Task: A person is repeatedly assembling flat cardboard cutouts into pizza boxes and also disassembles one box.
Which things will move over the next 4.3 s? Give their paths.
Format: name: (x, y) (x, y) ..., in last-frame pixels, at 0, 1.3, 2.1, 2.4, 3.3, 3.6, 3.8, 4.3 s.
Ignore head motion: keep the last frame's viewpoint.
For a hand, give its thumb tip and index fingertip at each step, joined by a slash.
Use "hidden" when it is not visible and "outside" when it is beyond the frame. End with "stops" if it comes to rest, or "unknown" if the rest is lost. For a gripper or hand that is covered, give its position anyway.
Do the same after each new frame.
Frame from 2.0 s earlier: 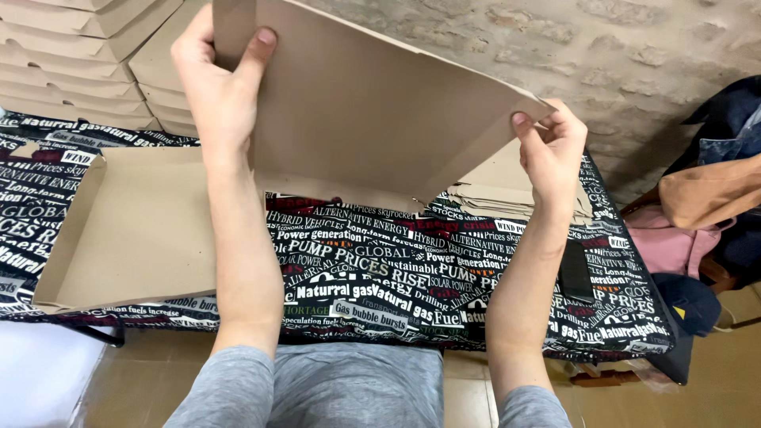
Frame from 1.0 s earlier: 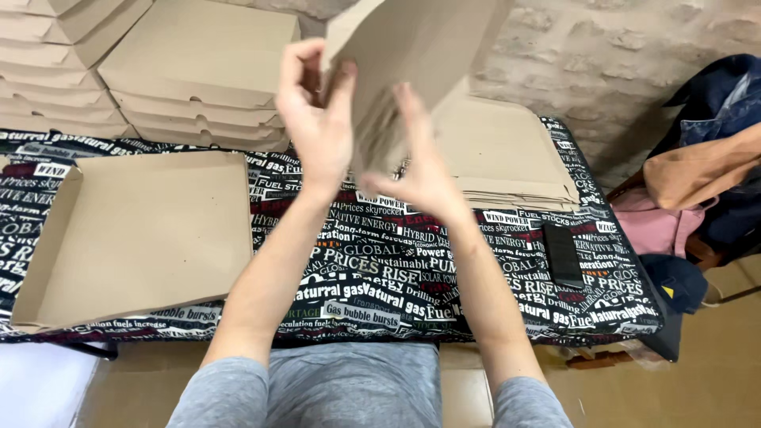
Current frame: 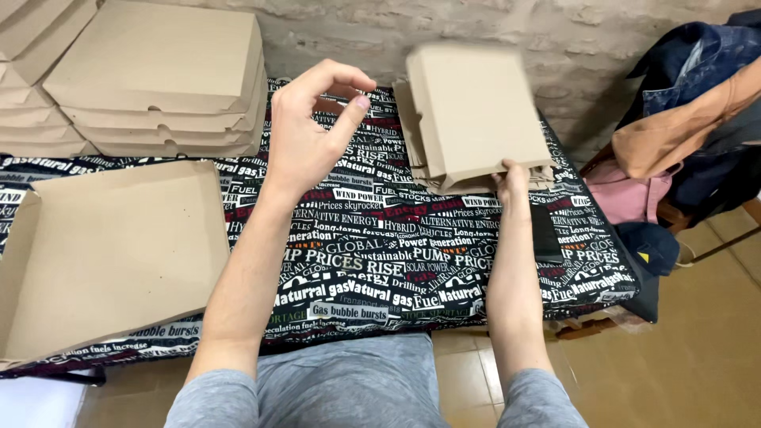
brown cardboard pizza box lid: (478, 111) (466, 129) (468, 128) (466, 130) (441, 150) stops
brown cardboard pizza box base: (113, 259) (113, 259) (113, 259) (113, 259) (113, 259) (113, 259) (113, 252) (217, 172)
left hand: (363, 97)/(370, 92) (354, 89)/(361, 84) (313, 69)/(315, 61) (312, 71)/(314, 63) (184, 47)/(176, 29) (204, 139)/(193, 136) (237, 300)/(222, 286) (316, 168)/(322, 154)
right hand: (503, 159)/(510, 153) (501, 161)/(493, 166) (495, 173)/(490, 172) (492, 170)/(483, 178) (463, 161)/(475, 178) (417, 166)/(425, 177) (394, 184)/(395, 183) (337, 167)/(335, 130)

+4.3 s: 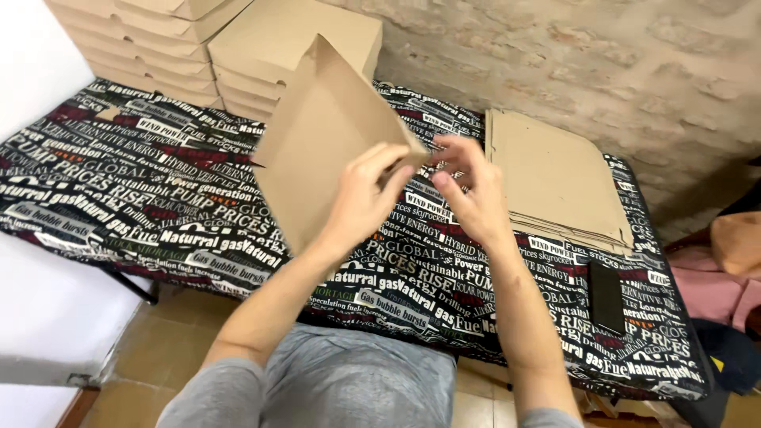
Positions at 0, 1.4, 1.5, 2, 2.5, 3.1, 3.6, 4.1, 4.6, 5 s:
brown cardboard pizza box base: (327, 149) (364, 153) (368, 148) (370, 149) (379, 143) (410, 145) (351, 143) (348, 140) (360, 139) (361, 139)
left hand: (412, 167)/(421, 157) (452, 153)/(464, 133) (452, 153)/(460, 134) (478, 161)/(475, 152) (390, 112)/(449, 80) (336, 52)/(337, 15) (448, 135)/(462, 120) (452, 140)/(461, 120) (460, 147)/(457, 132) (442, 144)/(462, 125)
right hand: (431, 171)/(437, 139) (487, 154)/(502, 148) (494, 156)/(507, 153) (497, 157)/(510, 154) (493, 174)/(515, 137) (541, 146)/(534, 131) (463, 146)/(490, 130) (469, 133)/(482, 133) (493, 138)/(503, 140) (495, 149)/(494, 156)

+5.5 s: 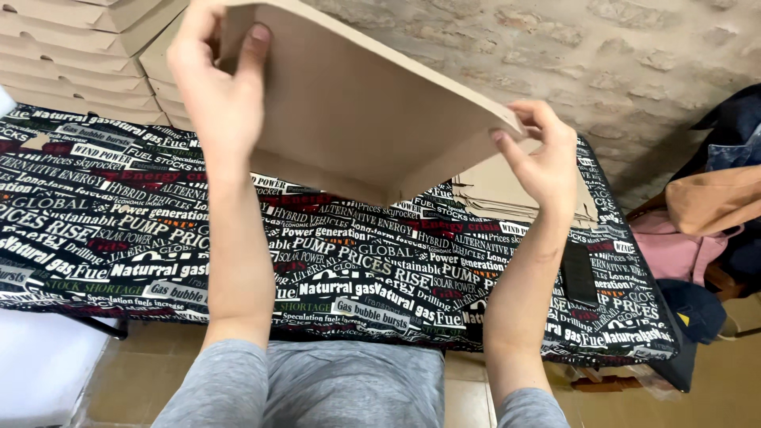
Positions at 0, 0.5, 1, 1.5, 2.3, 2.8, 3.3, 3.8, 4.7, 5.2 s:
brown cardboard pizza box base: (357, 113) (337, 154) (345, 105) (347, 108) (307, 160) (313, 155) (322, 152) (338, 159) (443, 111) (455, 123)
left hand: (259, 26)/(246, 35) (372, 118)/(379, 83) (245, 26)/(244, 32) (242, 38)/(241, 36) (418, 138)/(422, 120) (423, 145)/(419, 123) (426, 152)/(423, 136) (391, 146)/(396, 119) (317, 75)/(357, 63) (367, 91)/(366, 88)
right hand: (496, 131)/(505, 109) (449, 131)/(448, 122) (495, 132)/(503, 100) (480, 127)/(486, 112) (435, 142)/(450, 126) (452, 133)/(457, 122) (462, 128)/(465, 125) (467, 144)/(472, 144) (569, 124)/(625, 81) (536, 129)/(542, 106)

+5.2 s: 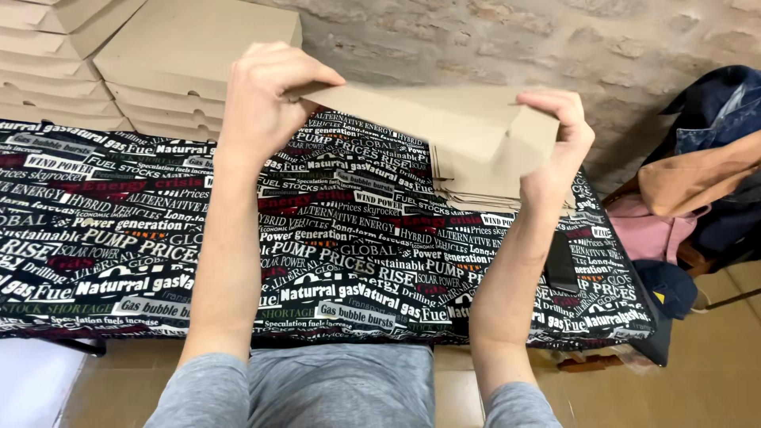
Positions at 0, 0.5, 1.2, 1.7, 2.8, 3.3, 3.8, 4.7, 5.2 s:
brown cardboard pizza box base: (434, 119) (521, 92) (491, 137) (500, 142) (489, 166) stops
brown cardboard pizza box lid: (197, 42) (197, 42) (197, 42) (197, 42) (197, 42) (185, 22) (205, 144) (93, 206) (55, 152)
brown cardboard pizza box base: hidden hidden hidden hidden hidden hidden hidden (185, 246) (157, 224)
left hand: (343, 88)/(342, 85) (304, 65)/(307, 47) (327, 77)/(330, 66) (303, 67)/(309, 58) (227, 85)/(224, 54) (226, 43)/(232, 42) (293, 185)/(308, 169) (180, 208)/(195, 188) (271, 284)/(250, 261)
right hand: (515, 121)/(520, 98) (556, 133)/(559, 124) (492, 183)/(501, 182) (473, 188)/(493, 202) (443, 180)/(452, 166) (413, 191)/(418, 174) (408, 187)/(410, 169) (293, 227)/(287, 168) (231, 131)/(242, 119)

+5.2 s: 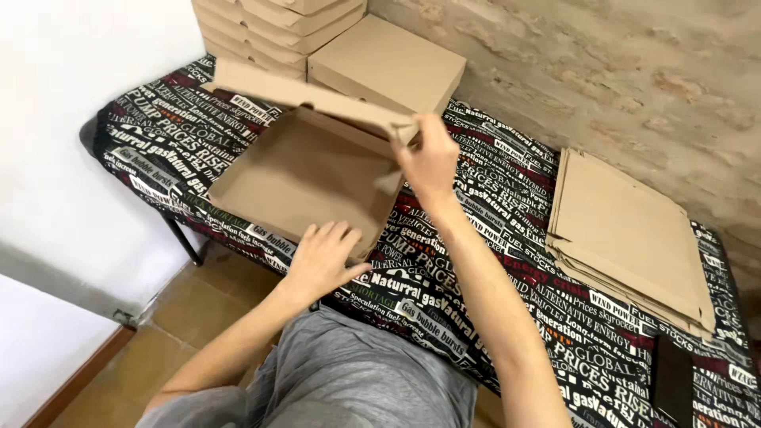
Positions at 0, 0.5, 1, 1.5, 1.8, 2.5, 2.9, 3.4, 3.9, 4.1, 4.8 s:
brown cardboard pizza box lid: (315, 100) (504, 109) (446, 169) (440, 170) (450, 164) (519, 177) (501, 150) (437, 162) (448, 156) (451, 159) (458, 162)
brown cardboard pizza box base: (309, 181) (238, 138) (266, 148) stops
left hand: (364, 268)/(357, 240) (279, 205)/(277, 191) (535, 181)/(532, 174) (528, 190)/(538, 176) (543, 183)/(533, 176) (490, 113)/(547, 99) (430, 43)/(435, 21) (524, 167)/(547, 151) (549, 177)/(531, 164) (554, 183)/(537, 171) (515, 153)/(553, 143)
right hand: (392, 128)/(407, 121) (629, 141)/(633, 150) (536, 196)/(552, 163) (548, 180)/(560, 180) (585, 188)/(585, 177) (553, 210)/(606, 162) (595, 203)/(616, 179) (565, 188)/(572, 180) (568, 190)/(577, 172) (587, 187)/(594, 178) (574, 205)/(590, 175)

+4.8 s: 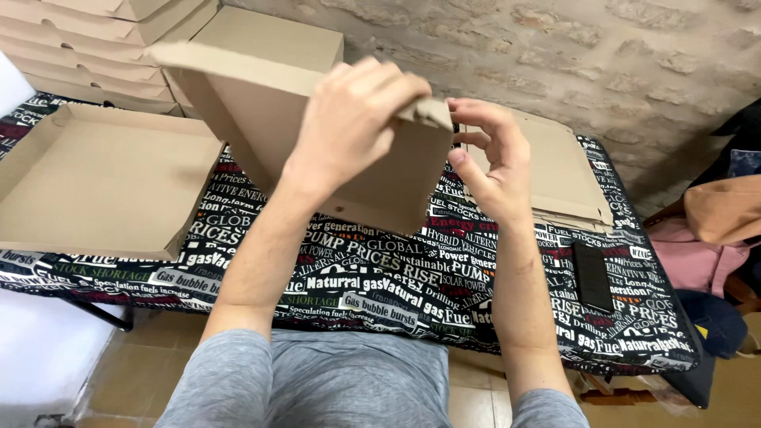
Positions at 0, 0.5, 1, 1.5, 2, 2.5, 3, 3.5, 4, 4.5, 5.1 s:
brown cardboard pizza box lid: (315, 137) (366, 114) (308, 150) (310, 144) (316, 144) (339, 118) (351, 114) (313, 141) (306, 144) stops
left hand: (390, 112)/(420, 93) (283, 26)/outside (421, 136)/(434, 118) (433, 144)/(421, 118) (436, 139)/(432, 126) (302, 56)/(320, 10) (251, 9)/(249, 20) (385, 127)/(404, 110) (416, 127)/(410, 126) (380, 127)/(393, 117) (458, 147)/(460, 132)
right hand: (455, 148)/(460, 115) (486, 140)/(493, 115) (456, 143)/(470, 130) (464, 133)/(466, 128) (477, 132)/(475, 131) (478, 131)/(506, 85) (490, 134)/(498, 101) (450, 136)/(454, 134) (456, 133)/(462, 132) (451, 146)/(455, 136) (450, 148)/(458, 155)

